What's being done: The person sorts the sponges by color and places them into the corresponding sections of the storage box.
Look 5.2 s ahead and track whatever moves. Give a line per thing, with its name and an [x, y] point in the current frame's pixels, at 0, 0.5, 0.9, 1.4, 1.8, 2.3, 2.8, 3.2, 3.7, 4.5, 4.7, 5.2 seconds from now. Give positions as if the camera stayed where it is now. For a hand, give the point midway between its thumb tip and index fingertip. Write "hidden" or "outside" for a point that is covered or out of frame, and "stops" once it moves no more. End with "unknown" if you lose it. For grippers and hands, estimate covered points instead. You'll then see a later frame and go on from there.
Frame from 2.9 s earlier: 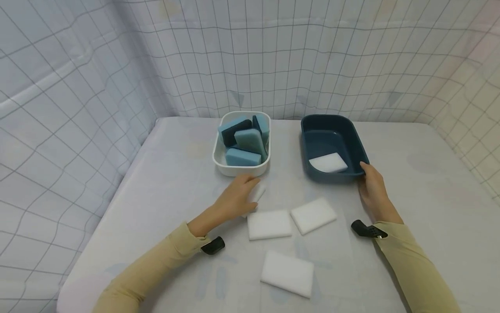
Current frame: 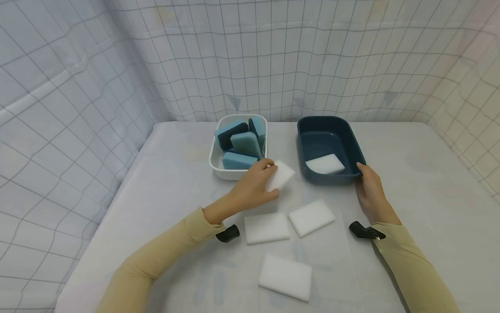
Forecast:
white rectangular sponge: [279, 177] [292, 164] [301, 156] [310, 153] [321, 152] [327, 152] [332, 150] [330, 158] [329, 158] [324, 159] stops
left hand: [270, 178] [282, 164] [290, 158] [299, 154] [309, 154] [316, 154] [320, 153] [319, 151] [320, 151] [310, 153] [307, 154] [299, 162]

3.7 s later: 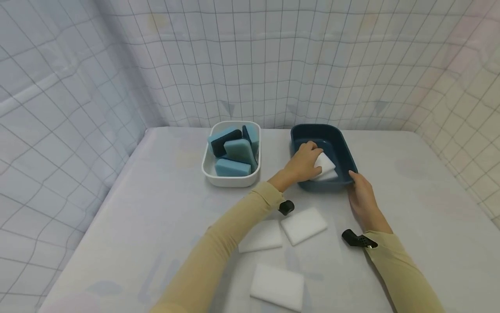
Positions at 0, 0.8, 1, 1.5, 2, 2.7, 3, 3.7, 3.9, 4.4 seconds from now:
left hand: [313, 157] [304, 159] [301, 160] [293, 168] [283, 176] [269, 193] [266, 204] [259, 221] [258, 227] [254, 235]

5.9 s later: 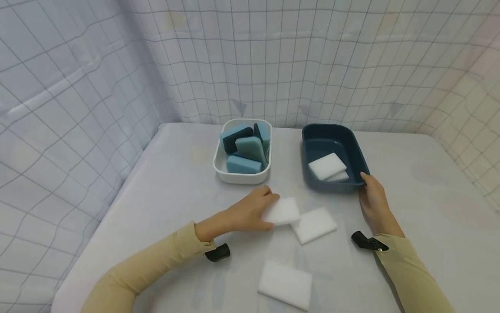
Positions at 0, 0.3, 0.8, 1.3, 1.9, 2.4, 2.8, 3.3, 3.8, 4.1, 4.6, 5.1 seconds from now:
white rectangular sponge: [280, 211] [286, 202] [294, 191] [304, 180] [321, 172] [331, 170] [338, 169] [336, 167] stops
left hand: [268, 211] [274, 203] [282, 192] [290, 181] [308, 172] [316, 169] [324, 168] [324, 166] [326, 166] [325, 166] [318, 172] [309, 189]

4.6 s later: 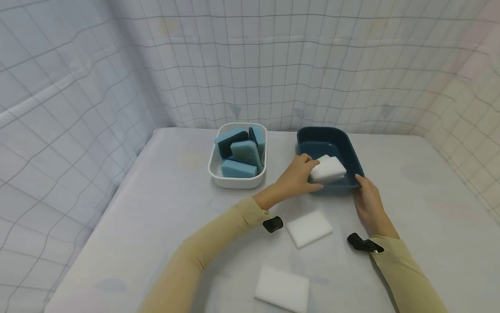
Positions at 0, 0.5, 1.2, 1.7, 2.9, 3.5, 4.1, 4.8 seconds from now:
white rectangular sponge: [309, 228] [309, 228] [309, 228] [313, 227] [313, 227] [315, 223] [318, 213] [320, 200]
left hand: [313, 174] [304, 191] [299, 219] [299, 232] [297, 230] [300, 226] [303, 217] [305, 204]

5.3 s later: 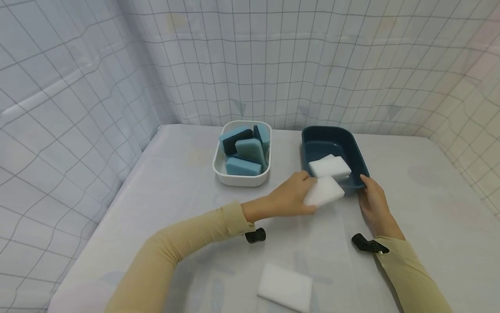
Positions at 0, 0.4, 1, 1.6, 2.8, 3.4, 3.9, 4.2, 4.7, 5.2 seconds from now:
white rectangular sponge: [323, 191] [327, 184] [330, 179] [333, 174] [334, 166] stops
left hand: [309, 194] [312, 186] [315, 181] [317, 176] [323, 166] [319, 162] [305, 168] [302, 176] [299, 193] [294, 218]

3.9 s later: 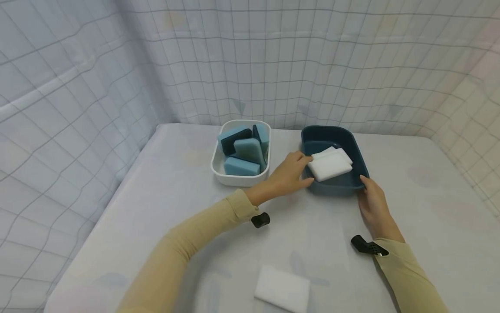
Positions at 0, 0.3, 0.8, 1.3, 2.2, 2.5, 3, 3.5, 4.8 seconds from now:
white rectangular sponge: [282, 289] [282, 289] [282, 289] [282, 289] [282, 289] [282, 289] [285, 293] [283, 291] [306, 274]
left hand: [304, 169] [301, 176] [298, 194] [293, 219] [287, 267] [287, 281] [280, 293] [270, 289] [295, 272]

